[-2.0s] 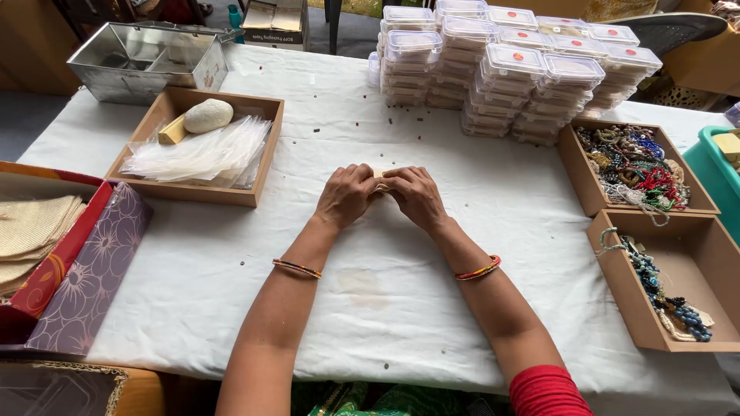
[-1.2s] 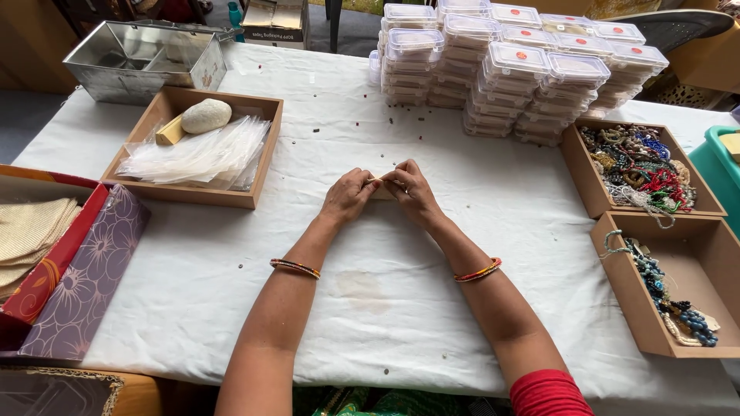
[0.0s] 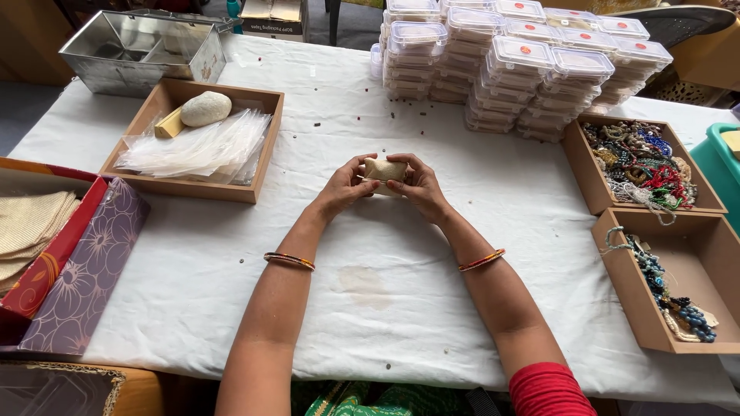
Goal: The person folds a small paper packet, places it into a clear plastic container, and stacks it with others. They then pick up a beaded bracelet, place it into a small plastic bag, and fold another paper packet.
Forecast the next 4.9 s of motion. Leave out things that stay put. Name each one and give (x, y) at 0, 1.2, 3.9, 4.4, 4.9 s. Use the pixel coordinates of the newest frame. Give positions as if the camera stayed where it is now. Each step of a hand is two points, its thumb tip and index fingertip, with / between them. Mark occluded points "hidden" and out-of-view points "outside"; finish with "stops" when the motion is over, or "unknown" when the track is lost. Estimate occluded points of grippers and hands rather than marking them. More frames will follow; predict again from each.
left hand: (379, 183)/(377, 156) (374, 167)/(373, 157) unknown
right hand: (388, 182)/(387, 159) (383, 191)/(379, 168) (378, 189)/(373, 165) stops

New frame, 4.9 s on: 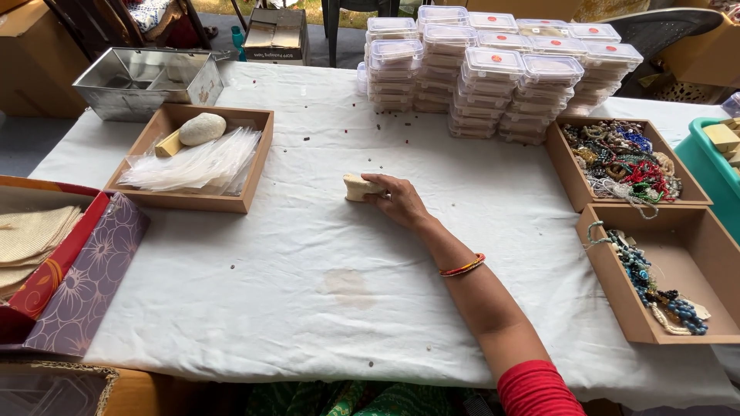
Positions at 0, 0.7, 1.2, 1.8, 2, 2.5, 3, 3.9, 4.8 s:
small folded beige packet: (361, 187) (432, 145) (378, 170) (377, 168) (367, 178) (367, 191) (365, 197) (365, 207) (367, 199)
clear plastic lidded container: hidden (382, 175) (326, 204) (344, 185) (351, 173) (366, 181) (367, 186) (368, 187) (367, 198)
left hand: (101, 171)/(98, 134) (358, 166)/(366, 161) (334, 146)/(312, 128) (321, 172)/(305, 162) (328, 164)/(308, 162) (359, 182)/(346, 168) (364, 195)/(343, 179) (362, 198)/(356, 179) (354, 210)/(356, 188)
right hand: (365, 198)/(359, 175) (433, 150)/(444, 137) (378, 185)/(381, 160) (377, 182)/(382, 164) (369, 191)/(367, 173) (368, 204)/(377, 180) (365, 200)/(374, 192) (366, 210)/(374, 198) (377, 209)/(375, 185)

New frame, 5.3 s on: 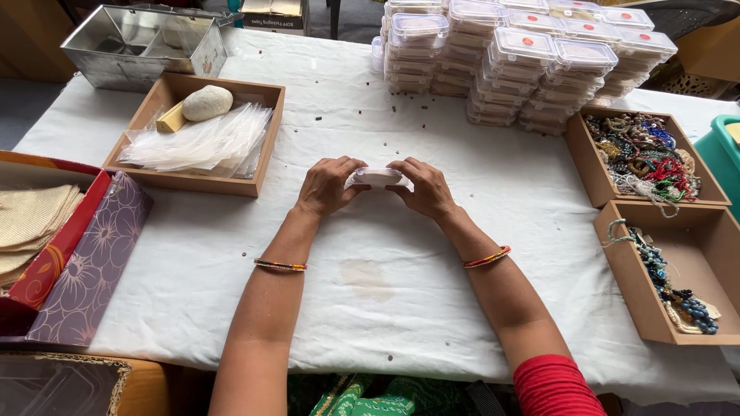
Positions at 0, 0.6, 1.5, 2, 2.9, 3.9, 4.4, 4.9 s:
clear plastic lidded container: (377, 177) (388, 173) (522, 44) (581, 13) (378, 148) (334, 109) (371, 46) (415, 13)
left hand: (368, 189)/(364, 167) (373, 179)/(382, 159) (394, 173)/(408, 144) (388, 161)/(403, 136) (359, 154)/(367, 138) (338, 128)/(319, 111) (357, 130)/(323, 104) (366, 139)/(343, 110)
right hand: (387, 188)/(389, 167) (386, 186)/(388, 163) (524, 55)/(529, 45) (580, 34)/(596, 16) (384, 130)/(387, 118) (353, 87)/(344, 64) (385, 49)/(378, 37) (428, 25)/(427, 11)

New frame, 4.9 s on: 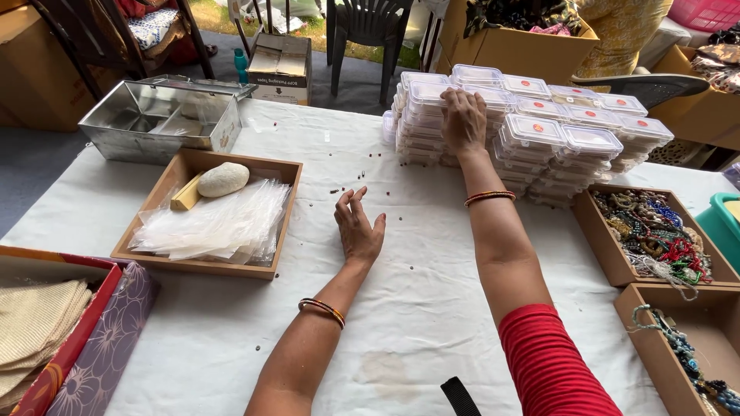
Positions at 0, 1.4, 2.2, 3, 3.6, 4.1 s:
green beaded bracelet: hidden (677, 339) (726, 309) (393, 263) (397, 241) (401, 242)
left hand: (384, 216)/(362, 189) (375, 232)/(377, 231) (400, 259)/(391, 241) (395, 223)/(403, 222) (393, 213)/(390, 229) (397, 227)/(400, 227)
right hand: (445, 107)/(444, 94) (702, 335)/(691, 323) outside (412, 237)/(409, 210) (415, 212)/(416, 209) (402, 228)/(406, 225)

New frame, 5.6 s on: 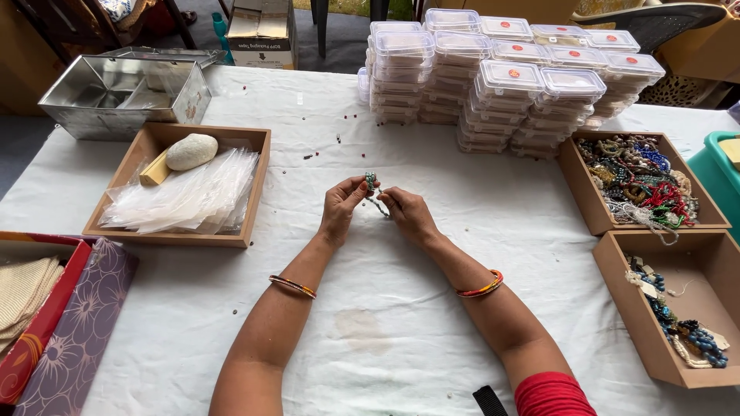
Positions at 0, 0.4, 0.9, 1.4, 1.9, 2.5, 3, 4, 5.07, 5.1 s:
green beaded bracelet: (373, 191) (375, 198) (380, 195) (376, 185) (376, 186) (375, 197) (376, 200) (379, 202) stops
left hand: (367, 184)/(375, 181) (369, 201)/(373, 190) (372, 193)/(377, 196) (373, 198)/(377, 178) (374, 200)/(376, 176) (377, 200)/(377, 201) (376, 201)/(374, 205) (375, 193)/(363, 175) (187, 186)/(173, 174) (194, 185)/(174, 172)
right hand: (380, 196)/(380, 198) (374, 208)/(378, 200) (386, 195)/(391, 192) (381, 204)/(384, 196) (379, 208)/(382, 200) (380, 203)/(380, 183) (380, 204)/(380, 195) (386, 198)/(376, 183) stops

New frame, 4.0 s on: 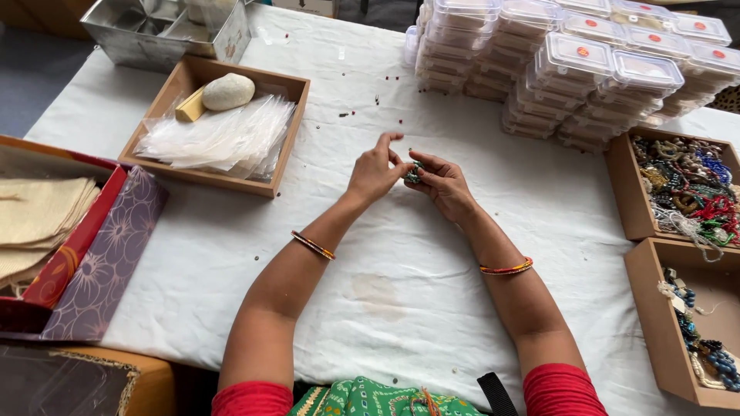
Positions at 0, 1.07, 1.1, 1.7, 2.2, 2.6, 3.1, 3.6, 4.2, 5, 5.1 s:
green beaded bracelet: (412, 172) (414, 174) (414, 174) (419, 169) (431, 160) (427, 163) (429, 165) (418, 167) (396, 185) hidden hidden
small clear plastic bag: hidden hidden hidden hidden (396, 169) (393, 185) (366, 123) (381, 153) (383, 155) (394, 172) (386, 175)
left hand: (409, 162)/(399, 142) (221, 127)/(209, 113) (228, 127)/(210, 111) (369, 130)/(377, 126) (404, 216)/(397, 198) (379, 172)/(369, 154) (355, 145)/(357, 123) (383, 178)/(377, 177) (379, 172)/(376, 164) (392, 183)/(399, 169) (393, 181)/(399, 166)
right hand: (420, 169)/(412, 152) (422, 170)/(413, 157) (422, 170)/(413, 156) (426, 167)/(419, 153) (440, 158)/(437, 143) (436, 161)/(433, 144) (438, 162)/(435, 145) (427, 167)/(423, 148) (401, 185)/(387, 171) stops

